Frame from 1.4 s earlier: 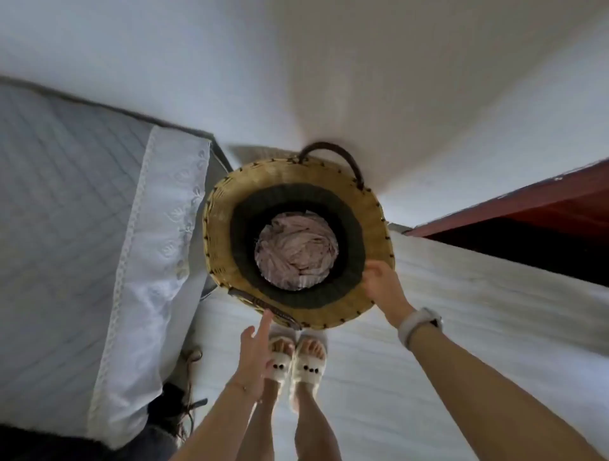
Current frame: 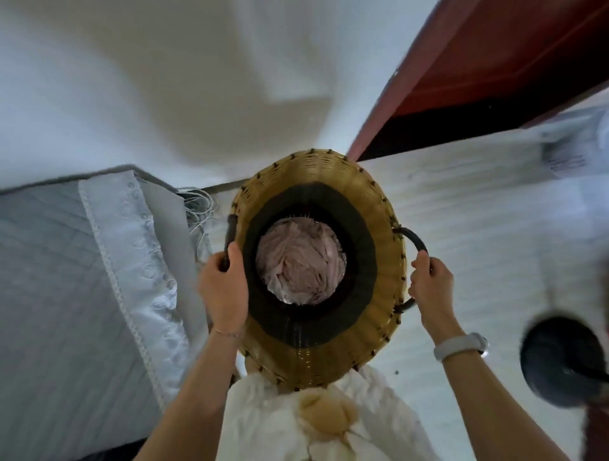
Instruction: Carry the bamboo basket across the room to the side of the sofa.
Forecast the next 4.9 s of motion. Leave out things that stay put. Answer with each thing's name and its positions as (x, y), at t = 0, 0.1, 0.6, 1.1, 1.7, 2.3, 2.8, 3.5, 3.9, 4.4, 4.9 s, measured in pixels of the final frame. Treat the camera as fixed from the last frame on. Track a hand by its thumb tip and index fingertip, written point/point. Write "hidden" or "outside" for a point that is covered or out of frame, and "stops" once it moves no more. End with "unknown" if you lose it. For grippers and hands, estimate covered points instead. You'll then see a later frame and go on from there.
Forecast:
woven bamboo basket with pink clothes: (314, 268) (332, 281) outside outside outside outside outside outside outside outside outside
left hand: (231, 241)/(232, 271) (250, 246)/(247, 277) (458, 383)/(433, 392) outside outside outside outside outside outside outside unknown
right hand: (417, 248)/(406, 264) (444, 284)/(426, 295) outside outside outside outside outside outside outside outside unknown

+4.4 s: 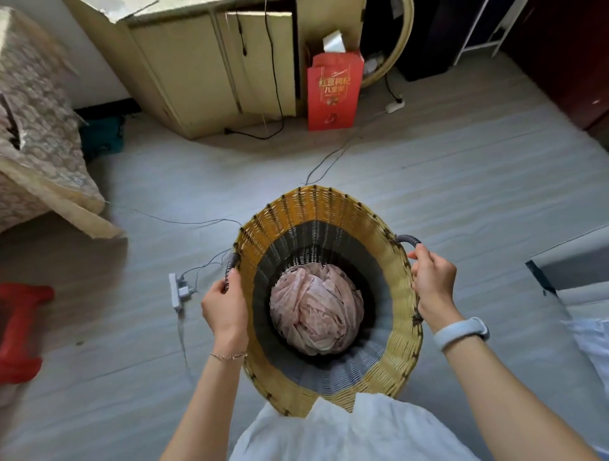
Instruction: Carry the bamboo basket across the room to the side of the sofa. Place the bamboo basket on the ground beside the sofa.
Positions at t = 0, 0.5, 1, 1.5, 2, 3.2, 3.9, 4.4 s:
woven bamboo basket with pink clothes: (325, 301) (375, 132) (462, 66) (543, 26) outside outside outside outside
left hand: (230, 266)/(242, 284) (312, 103)/(317, 125) (410, 32)/(412, 50) outside/(506, 3) outside outside outside outside
right hand: (417, 241)/(406, 254) (458, 115)/(450, 119) (532, 55)/(524, 57) outside/(608, 29) outside outside outside outside

